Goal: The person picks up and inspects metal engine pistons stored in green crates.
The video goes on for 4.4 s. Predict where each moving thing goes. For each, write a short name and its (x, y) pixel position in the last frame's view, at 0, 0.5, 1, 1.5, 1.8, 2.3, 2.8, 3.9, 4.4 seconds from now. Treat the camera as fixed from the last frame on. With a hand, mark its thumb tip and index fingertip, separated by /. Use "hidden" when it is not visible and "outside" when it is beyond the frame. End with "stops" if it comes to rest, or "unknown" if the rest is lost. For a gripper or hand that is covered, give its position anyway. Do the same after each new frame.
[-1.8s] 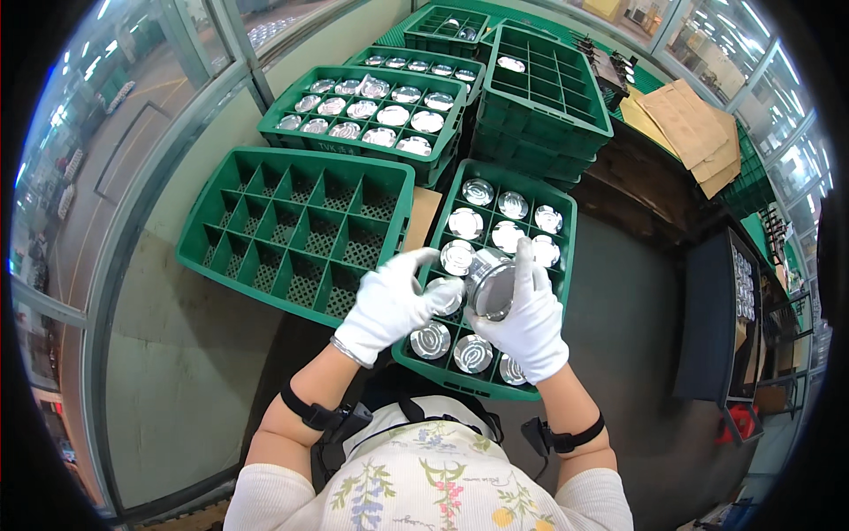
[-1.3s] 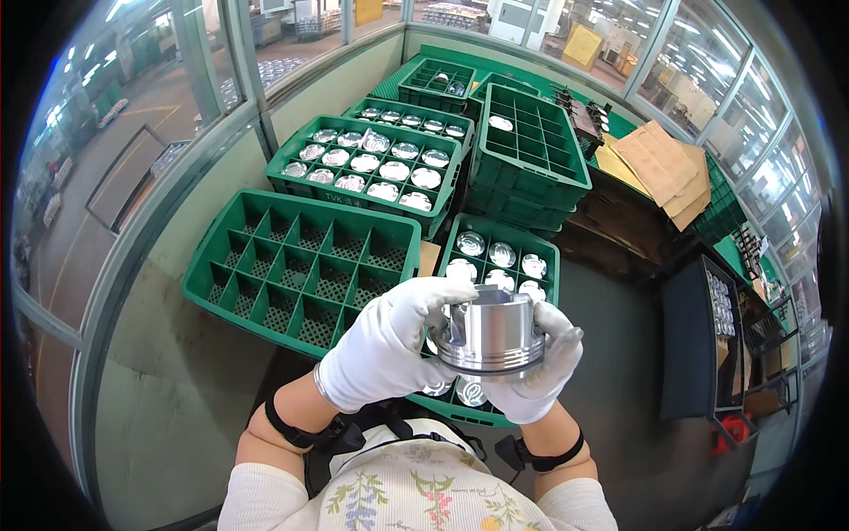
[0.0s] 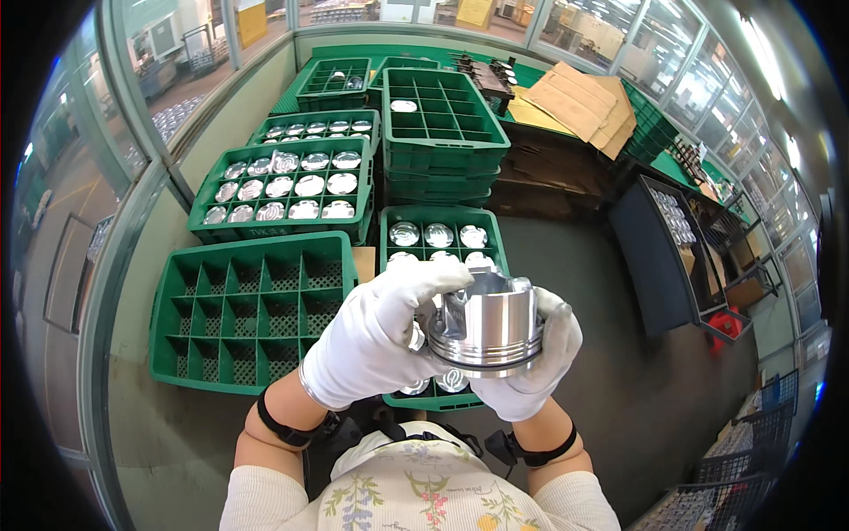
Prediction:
silver metal engine piston: (486, 323) (508, 334) (520, 328) (515, 335) (505, 332) (499, 324) (497, 322) (512, 333) (500, 320)
left hand: (455, 353)/(465, 280) (484, 349)/(523, 295) (499, 352)/(544, 287) (485, 347)/(500, 288) (475, 349)/(487, 291) (480, 353)/(492, 291) (477, 346)/(499, 286) (473, 354)/(502, 302) (492, 356)/(491, 300)
right hand: (453, 336)/(568, 303) (484, 343)/(581, 275) (512, 335)/(577, 270) (540, 337)/(560, 274) (515, 352)/(544, 270) (518, 311)/(509, 263) (514, 312)/(516, 259) (536, 329)/(519, 283) (509, 323)/(535, 268)

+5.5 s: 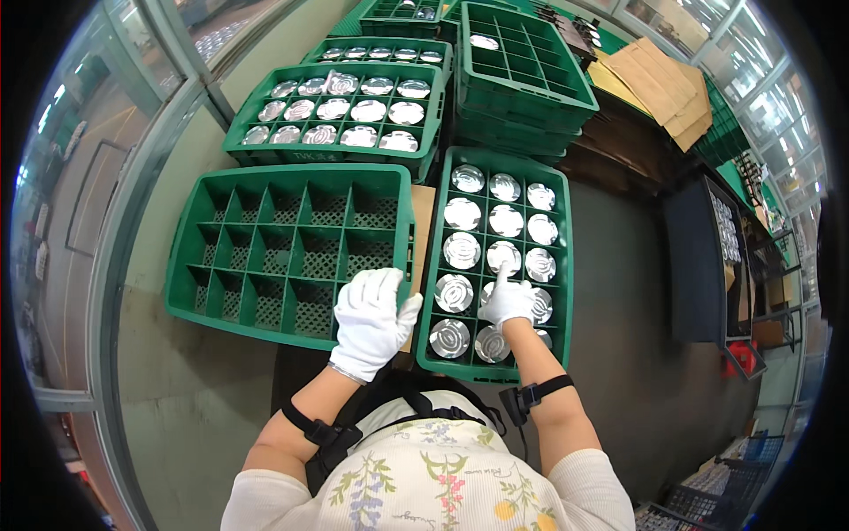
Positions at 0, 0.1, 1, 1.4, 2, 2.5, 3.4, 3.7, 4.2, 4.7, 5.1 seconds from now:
silver metal engine piston: (540, 264) (540, 264) (538, 261) (538, 250) (534, 270) (565, 283) (577, 332) (574, 336) (569, 335) (572, 323) (578, 323)
left hand: (408, 295)/(392, 273) (408, 295)/(393, 274) (403, 294)/(393, 278) (398, 288)/(392, 277) (456, 216)/(492, 222) (464, 236)/(512, 229) (530, 361)/(533, 243) (525, 351)/(537, 247) (533, 367)/(547, 277) (548, 358)/(568, 278) (554, 351)/(578, 279)
right hand: (486, 313)/(508, 263) (484, 313)/(505, 266) (529, 273)/(543, 243) (524, 268)/(554, 227) (482, 319)/(593, 211) (544, 340)/(550, 247) (554, 360)/(591, 296) (553, 362)/(593, 304) (552, 342)/(588, 280) (554, 326)/(588, 232) (543, 335)/(621, 237)

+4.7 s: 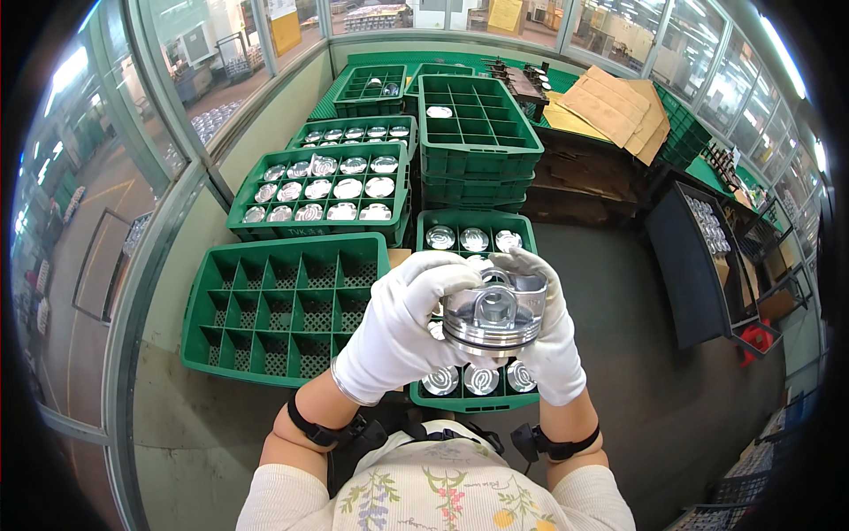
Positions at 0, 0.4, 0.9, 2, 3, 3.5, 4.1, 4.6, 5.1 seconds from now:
silver metal engine piston: (494, 312) (497, 311) (509, 311) (506, 311) (518, 318) (520, 322) (517, 323) (530, 325) (523, 322)
left hand: (493, 351)/(480, 278) (498, 346)/(487, 277) (483, 326)/(483, 263) (501, 343)/(508, 284) (489, 341)/(496, 280) (500, 346)/(506, 292) (501, 355)/(510, 297) (499, 351)/(509, 290) (499, 355)/(514, 296)
right hand: (496, 327)/(510, 250) (487, 334)/(538, 247) (513, 314)/(534, 256) (496, 326)/(531, 250) (516, 330)/(526, 264) (532, 309)/(543, 253) (497, 338)/(560, 266) (511, 345)/(531, 267) (478, 352)/(513, 269)

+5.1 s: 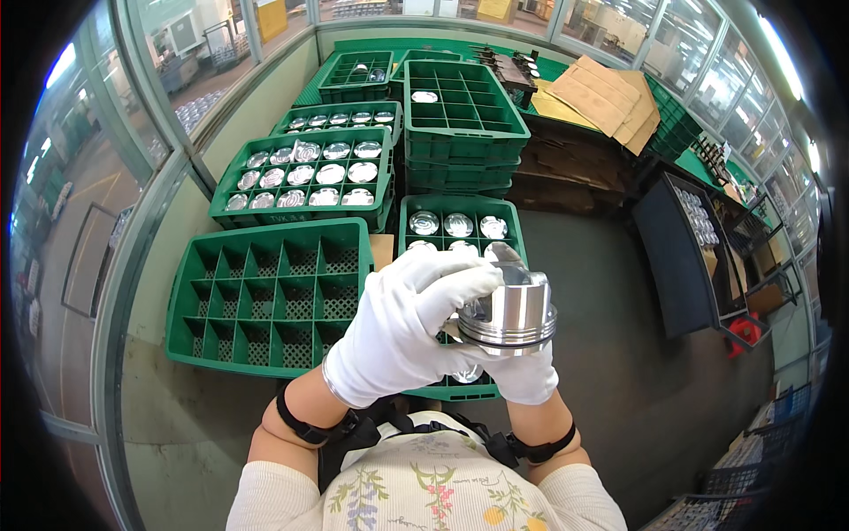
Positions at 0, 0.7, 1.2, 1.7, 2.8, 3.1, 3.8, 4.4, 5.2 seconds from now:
silver metal engine piston: (507, 308) (515, 310) (507, 294) (507, 280) (505, 289) (505, 289) hidden hidden hidden
silver metal engine piston: (464, 250) (464, 250) (464, 250) (464, 250) (464, 250) (462, 252) (446, 284) (450, 306) (473, 299)
left hand: (481, 343)/(496, 281) (472, 341)/(503, 349) (462, 355)/(447, 303) (373, 328)/(358, 306) (362, 328)/(359, 322) (366, 325)/(363, 319) (404, 270)/(432, 261) (413, 284)/(452, 283) (417, 253)/(461, 262)
right hand: (460, 339)/(496, 253) (579, 317)/(515, 248) (566, 279)/(515, 246) (493, 295)/(511, 260) (455, 296)/(468, 258) (455, 294)/(475, 249) (407, 330)/(464, 226) (506, 255)/(484, 254) (526, 271)/(486, 260)

